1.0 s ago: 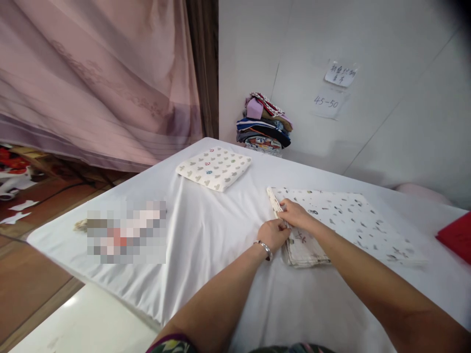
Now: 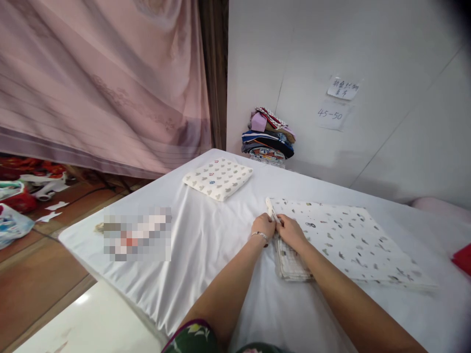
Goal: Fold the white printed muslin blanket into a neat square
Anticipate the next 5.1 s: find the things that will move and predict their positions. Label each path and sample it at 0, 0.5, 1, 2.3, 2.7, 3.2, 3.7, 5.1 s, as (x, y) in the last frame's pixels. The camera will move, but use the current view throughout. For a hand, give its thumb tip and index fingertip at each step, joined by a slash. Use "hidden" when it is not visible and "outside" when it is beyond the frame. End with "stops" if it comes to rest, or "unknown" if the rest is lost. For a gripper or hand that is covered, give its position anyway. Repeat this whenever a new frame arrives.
white muslin blanket with small prints: (335, 235) (332, 236) (331, 238) (330, 238) (330, 236) (322, 237) (321, 237) (331, 236)
right hand: (278, 224)/(275, 219) (287, 224)/(284, 220) (284, 231)/(280, 229) (303, 231)/(302, 221) (290, 220)/(290, 210) (320, 213)/(320, 206) (344, 214)/(346, 209) (284, 240)/(281, 241)

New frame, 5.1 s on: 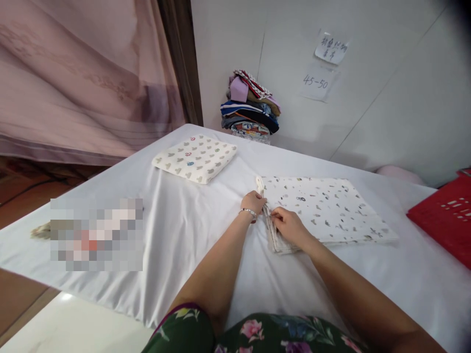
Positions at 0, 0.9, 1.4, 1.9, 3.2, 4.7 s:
white muslin blanket with small prints: (318, 209) (318, 208) (319, 208) (322, 208) (322, 207) (324, 200)
right hand: (274, 218)/(271, 219) (274, 218)/(272, 219) (273, 219)/(270, 217) (264, 193)/(266, 197) (267, 195)/(265, 197) (262, 184)/(263, 186)

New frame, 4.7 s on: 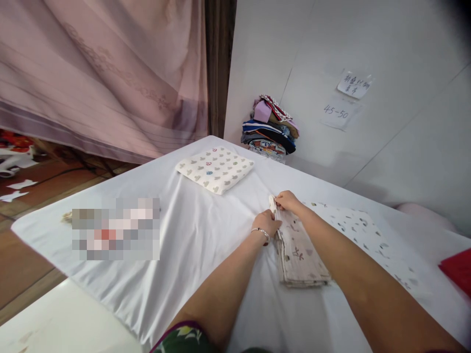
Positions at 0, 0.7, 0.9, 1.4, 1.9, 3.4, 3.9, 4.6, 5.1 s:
white muslin blanket with small prints: (343, 231) (341, 232) (342, 235) (341, 239) (338, 239) (338, 243) (339, 244) (348, 249) (355, 255)
left hand: (279, 223)/(274, 221) (280, 223)/(274, 220) (277, 221)/(275, 221) (276, 221)/(276, 220) (275, 221)/(276, 220) (275, 220)/(276, 220) (275, 220)/(276, 220) (285, 235)/(277, 231) (292, 261)/(289, 258)
right hand: (275, 202)/(276, 205) (273, 200)/(274, 202) (277, 205)/(278, 208) (279, 219)/(281, 223) (280, 219)/(279, 222) (289, 251)/(289, 257) (284, 255)/(282, 254) (287, 275)/(283, 278) (330, 285)/(323, 277)

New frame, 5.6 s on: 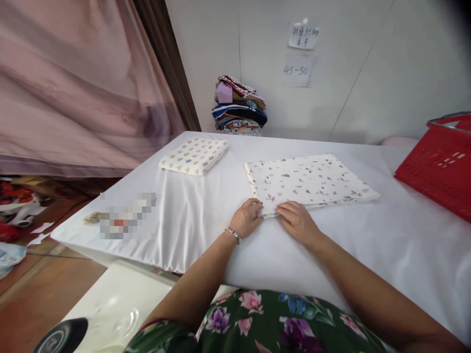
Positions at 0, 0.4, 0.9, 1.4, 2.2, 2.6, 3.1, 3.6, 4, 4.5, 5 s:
right hand: (282, 218)/(275, 213) (268, 215)/(265, 214) (269, 213)/(265, 216) (266, 212)/(263, 215) (274, 205)/(271, 208) (269, 212)/(266, 211) stops

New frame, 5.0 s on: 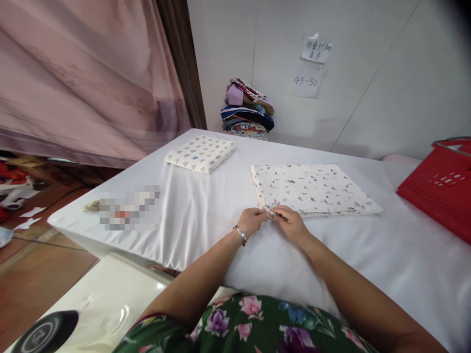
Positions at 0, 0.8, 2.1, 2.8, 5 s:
white muslin blanket with small prints: (310, 188) (310, 188) (311, 189) (312, 189) (298, 186)
left hand: (269, 215)/(267, 219) (269, 218)/(266, 220) (265, 214)/(260, 219) (266, 217)/(262, 218) (269, 210)/(260, 204)
right hand: (274, 216)/(270, 214) (276, 216)/(268, 213) (278, 209)/(274, 205) (275, 212)/(271, 208) (370, 201)/(375, 207)

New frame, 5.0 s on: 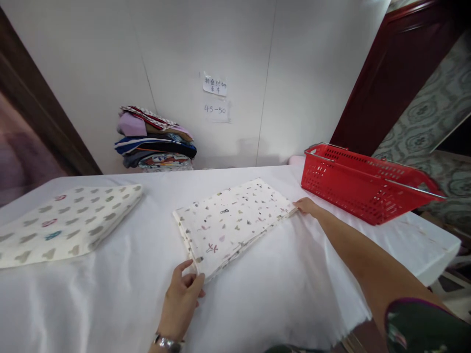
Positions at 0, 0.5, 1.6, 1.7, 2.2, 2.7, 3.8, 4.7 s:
white muslin blanket with small prints: (234, 218) (240, 217) (234, 146) (236, 141) (230, 208) (232, 215) (233, 214) (239, 215)
left hand: (205, 271)/(195, 263) (201, 273)/(192, 264) (151, 119)/(154, 121) (147, 123)/(150, 125) (159, 242)/(157, 240) (163, 262)/(158, 256) (216, 247)/(223, 242) (220, 250)/(223, 246)
right hand: (291, 205)/(296, 209) (292, 205)/(292, 208) (292, 133)/(292, 128) (295, 136)/(294, 130) (288, 212)/(286, 205) (288, 225)/(286, 220) (251, 237)/(245, 236) (254, 241)/(246, 239)

